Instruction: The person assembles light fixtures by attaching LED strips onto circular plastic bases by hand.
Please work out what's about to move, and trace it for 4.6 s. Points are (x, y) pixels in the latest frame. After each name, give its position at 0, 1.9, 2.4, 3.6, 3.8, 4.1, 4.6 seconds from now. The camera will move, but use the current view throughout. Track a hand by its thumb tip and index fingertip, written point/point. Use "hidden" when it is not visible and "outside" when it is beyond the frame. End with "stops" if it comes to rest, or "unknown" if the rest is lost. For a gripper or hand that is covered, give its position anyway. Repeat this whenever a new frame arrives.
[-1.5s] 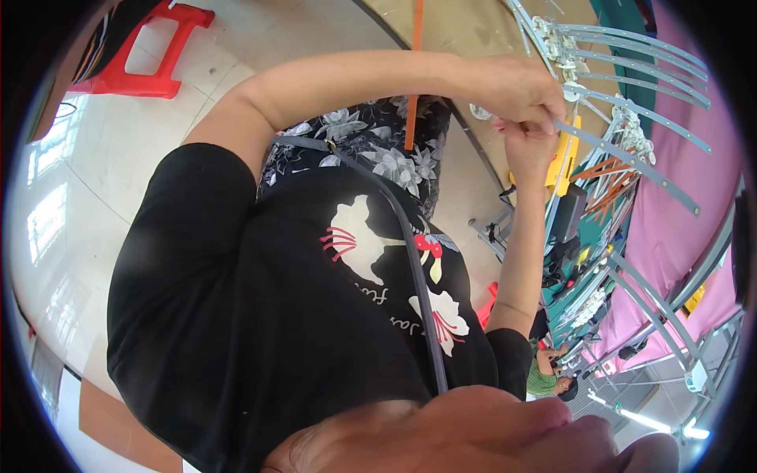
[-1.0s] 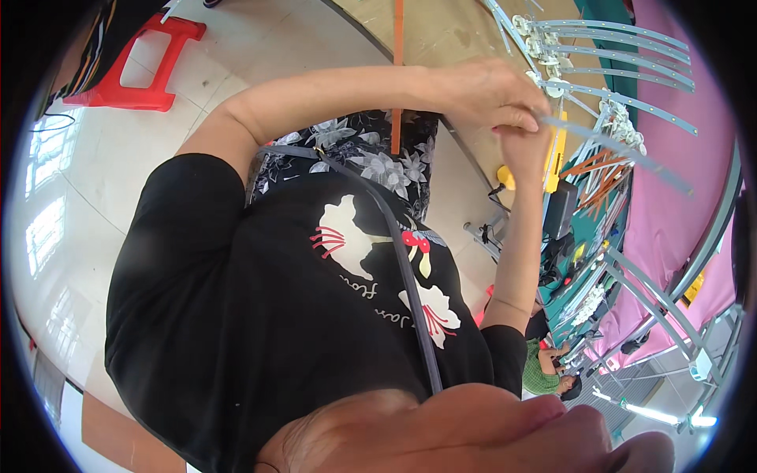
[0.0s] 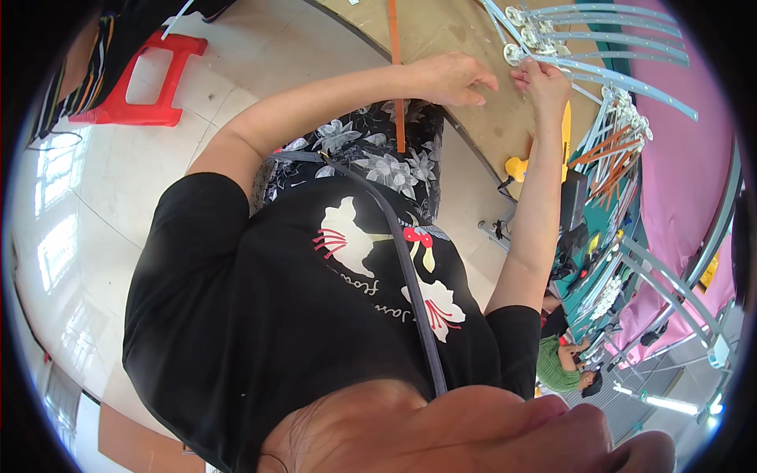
pale blue LED strip with round white base: (609, 74) (565, 73) stops
pale blue LED strip with round white base: hidden (620, 202) (573, 153) (591, 126) (589, 128) (587, 132) (585, 137)
left hand: (480, 101)/(491, 86) (492, 102)/(506, 76) (481, 94)/(500, 66) (478, 95)/(482, 82) (480, 94)/(484, 82) (484, 102)/(498, 87) (480, 106)/(482, 103)
right hand: (528, 58)/(524, 64) (630, 215)/(629, 197) (611, 176)/(598, 157) (537, 96)/(532, 92) (537, 99)/(532, 95) (537, 102)/(532, 96) (539, 110)/(536, 102)

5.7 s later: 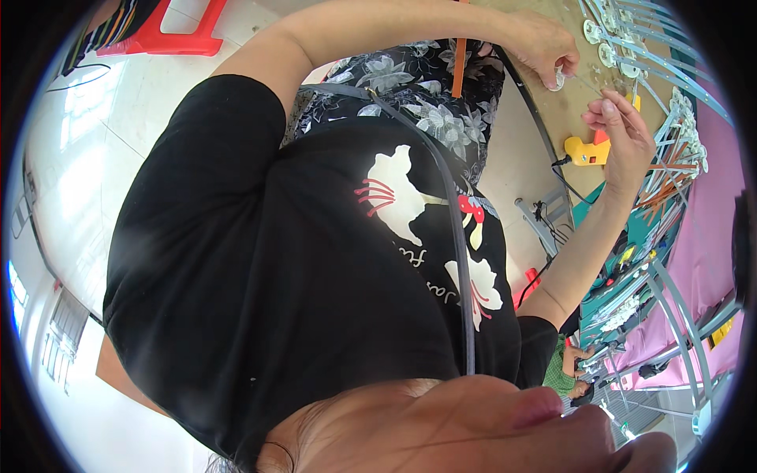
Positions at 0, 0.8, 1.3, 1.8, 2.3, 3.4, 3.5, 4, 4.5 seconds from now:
pale blue LED strip with round white base: (648, 140) (653, 152) (656, 147) (656, 146) (656, 152) (657, 140) (658, 141) (659, 137) (654, 125)
left hand: (552, 86)/(565, 73) (559, 84)/(564, 77) (559, 85)/(562, 78) (562, 74)/(562, 72) (559, 75)/(559, 74) (558, 71)/(558, 70) (559, 71)/(559, 70) (556, 74)/(559, 74) (572, 79)/(575, 77)
right hand: (609, 100)/(605, 91) (615, 112)/(614, 105) (615, 111)/(613, 105) (609, 104)/(606, 100) (588, 98)/(587, 95) (586, 92)/(585, 89) (586, 91)/(584, 88) (584, 90)/(582, 87) (578, 86)/(576, 84)

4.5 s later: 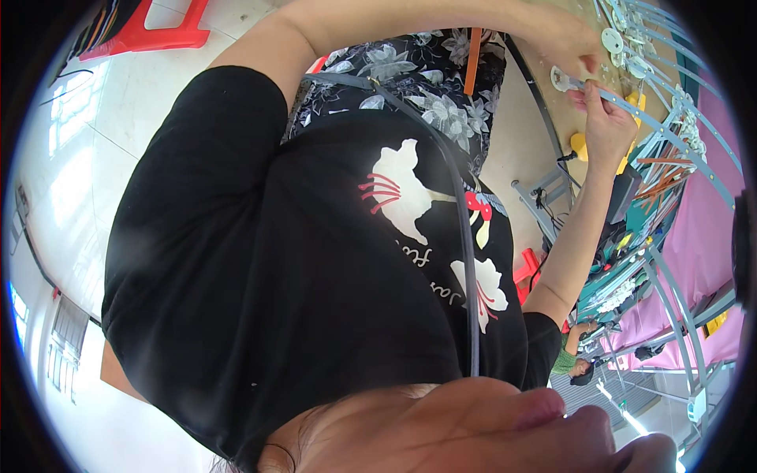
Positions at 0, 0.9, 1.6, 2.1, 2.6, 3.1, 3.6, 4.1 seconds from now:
pale blue LED strip with round white base: (662, 131) (670, 153) hidden hidden hidden hidden hidden hidden
orange strip with round white base: hidden hidden hidden hidden (691, 176) (691, 176) (692, 188) (705, 243)
left hand: (585, 79)/(587, 77) (634, 131)/(644, 128) (553, 101)/(562, 98) (548, 102)/(558, 99) (556, 91)/(565, 87) (546, 82)/(551, 80) (550, 84)/(555, 81) (551, 84)/(557, 75)
right hand: (588, 85)/(586, 82) (597, 91)/(607, 85) (642, 25)/(638, 26) (637, 26)/(634, 28) (673, 155)/(671, 152) (659, 157)/(656, 163) (673, 174)/(672, 172) (686, 226)/(690, 218)

